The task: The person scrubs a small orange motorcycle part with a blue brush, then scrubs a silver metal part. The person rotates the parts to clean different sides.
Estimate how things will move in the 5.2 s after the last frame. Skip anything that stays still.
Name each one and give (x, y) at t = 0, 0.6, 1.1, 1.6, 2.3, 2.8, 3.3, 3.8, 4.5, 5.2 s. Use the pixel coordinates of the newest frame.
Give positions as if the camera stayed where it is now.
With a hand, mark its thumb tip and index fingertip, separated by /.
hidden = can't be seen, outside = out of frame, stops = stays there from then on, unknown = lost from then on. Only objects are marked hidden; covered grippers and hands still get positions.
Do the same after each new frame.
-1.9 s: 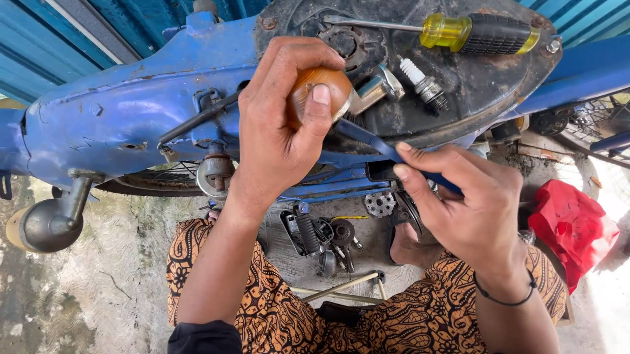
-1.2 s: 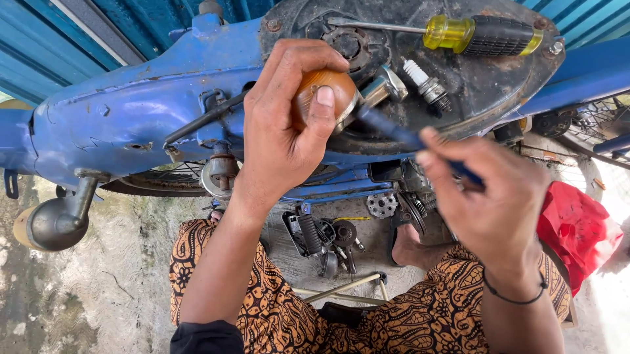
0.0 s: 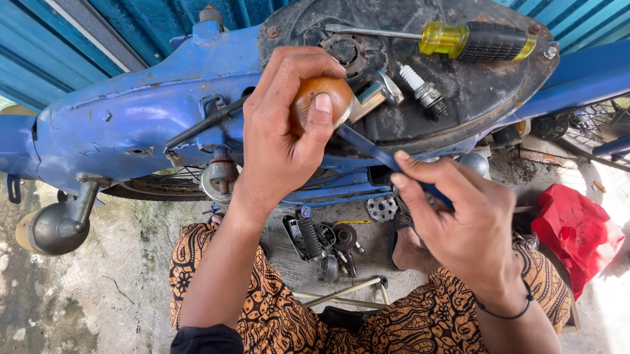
turn signal with orange lens and silver stem: (333, 103) (330, 105) (335, 107) (346, 101) (344, 98) (352, 94) (349, 99) (346, 98) (340, 88) (355, 108)
blue cleaning brush: (390, 160) (423, 142) (455, 142) (415, 148) (428, 142) (422, 146) (434, 121) (423, 136) (422, 127) (441, 119)
left hand: (327, 100)/(343, 70) (335, 105)/(343, 74) (366, 125)/(340, 68) (347, 89)/(355, 66) (340, 104)/(345, 55) (350, 119)/(362, 60) (345, 102)/(350, 67) (369, 126)/(352, 56) (368, 109)/(340, 78) (385, 147)/(347, 74)
right hand: (403, 175)/(409, 165) (428, 157)/(438, 141) (454, 156)/(465, 134) (428, 169)/(437, 156) (433, 162)/(438, 144) (432, 168)/(439, 155) (435, 149)/(438, 140) (428, 161)/(434, 144) (423, 158)/(429, 149) (441, 145)/(445, 138)

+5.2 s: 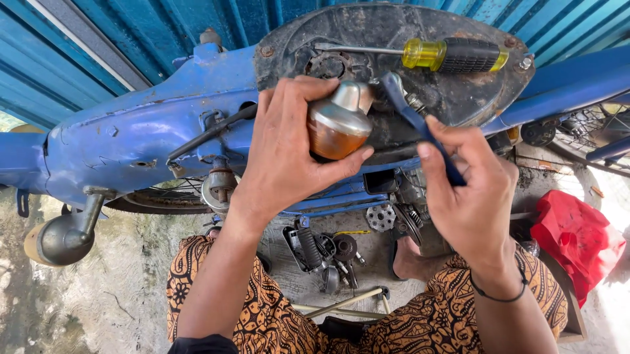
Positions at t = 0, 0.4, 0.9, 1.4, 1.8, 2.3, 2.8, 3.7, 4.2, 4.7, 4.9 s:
blue cleaning brush: (421, 126) (404, 143) (417, 134) (425, 119) (408, 138) (422, 121) (424, 122) (424, 122) (415, 136) (410, 139) (421, 125)
left hand: (370, 153)/(332, 87) (372, 153)/(326, 94) (371, 151)/(321, 101) (376, 152)/(321, 103) (374, 153)/(322, 103) (375, 153)/(324, 103) (375, 155)/(331, 101) stops
right hand: (422, 149)/(426, 144) (411, 162)/(416, 157) (421, 153)/(424, 139) (425, 146)/(428, 146) (415, 158)/(421, 150) (424, 145)/(428, 136) (424, 147)/(425, 137) (424, 149)/(426, 136) (424, 157)/(426, 141) (420, 160)/(420, 147) (429, 149)/(428, 138)

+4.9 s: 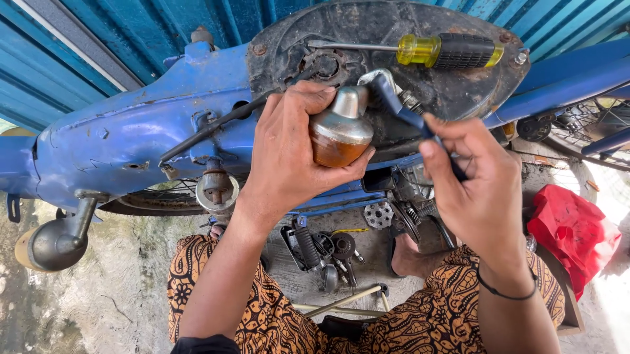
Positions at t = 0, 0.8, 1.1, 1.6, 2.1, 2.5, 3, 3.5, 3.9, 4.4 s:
turn signal with orange lens and silver stem: (343, 126) (342, 122) (343, 123) (343, 124) (343, 125) (335, 114) (330, 108) (330, 109) (333, 108) (335, 107)
blue cleaning brush: (418, 122) (422, 117) (422, 117) (421, 127) (417, 127) (439, 182) (375, 195) (414, 210) (479, 99) (414, 89)
left hand: (371, 153)/(329, 100) (372, 152)/(329, 101) (372, 153)/(327, 103) (372, 153)/(328, 103) (372, 152)/(329, 104) (368, 144)/(319, 94) (361, 137)/(316, 85) (365, 132)/(324, 71) stops
right hand: (426, 146)/(425, 135) (424, 143)/(424, 131) (422, 143)/(423, 133) (424, 153)/(425, 138) (424, 147)/(426, 136) (423, 204)/(442, 211) (374, 197)/(380, 188) (419, 223)/(426, 227) (482, 139)/(483, 142) (422, 115)/(427, 111)

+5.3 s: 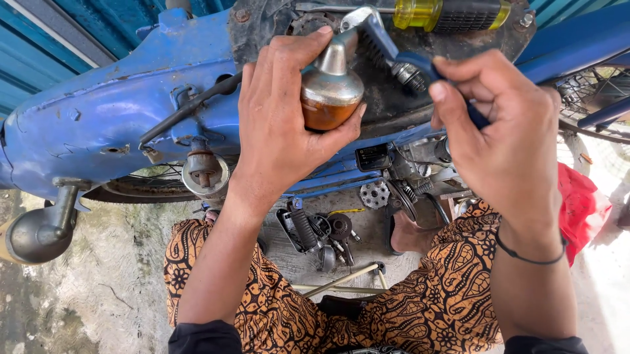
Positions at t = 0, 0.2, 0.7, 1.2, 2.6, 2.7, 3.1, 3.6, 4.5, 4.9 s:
blue cleaning brush: (423, 65) (418, 66) (420, 70) (427, 49) (420, 88) (425, 67) (431, 85) (415, 98) (401, 117) (389, 131)
left hand: (362, 102)/(328, 36) (361, 104)/(327, 37) (362, 103)/(326, 39) (361, 101)/(332, 35) (360, 104)/(333, 41) (360, 103)/(331, 41) (363, 105)/(332, 39) (364, 114)/(327, 38) (358, 122)/(323, 65) (371, 117)/(326, 71)
right hand: (436, 84)/(440, 81) (432, 87)/(433, 84) (434, 83)/(436, 83) (437, 64)/(439, 64) (434, 104)/(437, 92) (435, 93)/(440, 93) (440, 93)/(445, 87) (425, 104)/(426, 95) (409, 117)/(432, 108) (394, 127)/(427, 118)

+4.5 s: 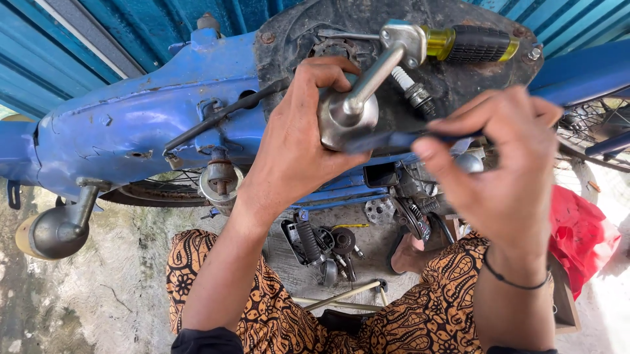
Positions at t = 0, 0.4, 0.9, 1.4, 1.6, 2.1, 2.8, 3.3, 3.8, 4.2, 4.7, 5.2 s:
blue cleaning brush: (413, 140) (402, 152) (435, 120) (405, 149) (435, 122) (424, 133) (382, 221) (404, 215) (442, 99) (424, 153) (377, 201) (382, 198)
left hand: (372, 142)/(343, 89) (385, 138)/(345, 95) (371, 142)/(345, 93) (382, 141)/(345, 94) (373, 150)/(345, 95) (377, 145)/(347, 94) (378, 132)/(346, 90) (377, 131)/(344, 84) (380, 134)/(344, 90) (375, 135)/(341, 88) (383, 131)/(342, 87) (381, 130)/(347, 81)
right hand: (421, 140)/(443, 132) (407, 149)/(438, 142) (431, 124)/(465, 117) (407, 144)/(442, 137) (429, 130)/(461, 118) (419, 133)/(450, 127) (385, 199)/(385, 192) (399, 194)/(404, 200) (426, 96)/(471, 101) (421, 152)/(447, 137) (390, 205)/(389, 198) (392, 206)/(387, 194)

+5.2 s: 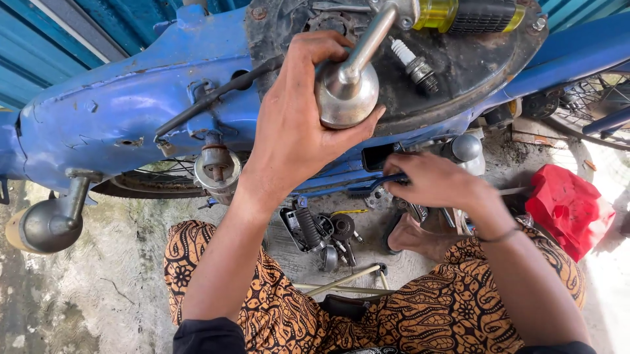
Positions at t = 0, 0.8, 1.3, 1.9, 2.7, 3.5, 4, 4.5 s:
blue cleaning brush: (381, 182) (423, 85) (392, 126) (408, 120) (398, 125) (429, 94) (392, 125) (428, 83)
left hand: (381, 109)/(345, 56) (378, 111)/(335, 68) (383, 119)/(333, 73) (378, 114)/(338, 75) (374, 105)/(340, 76) (378, 113)/(339, 75) stops
right hand: (392, 190)/(386, 178) (405, 86)/(443, 84) (393, 123)/(426, 112) (401, 117)/(443, 112) (387, 123)/(420, 119) (414, 94)/(445, 96) (386, 113)/(413, 115) (411, 86)/(438, 88)

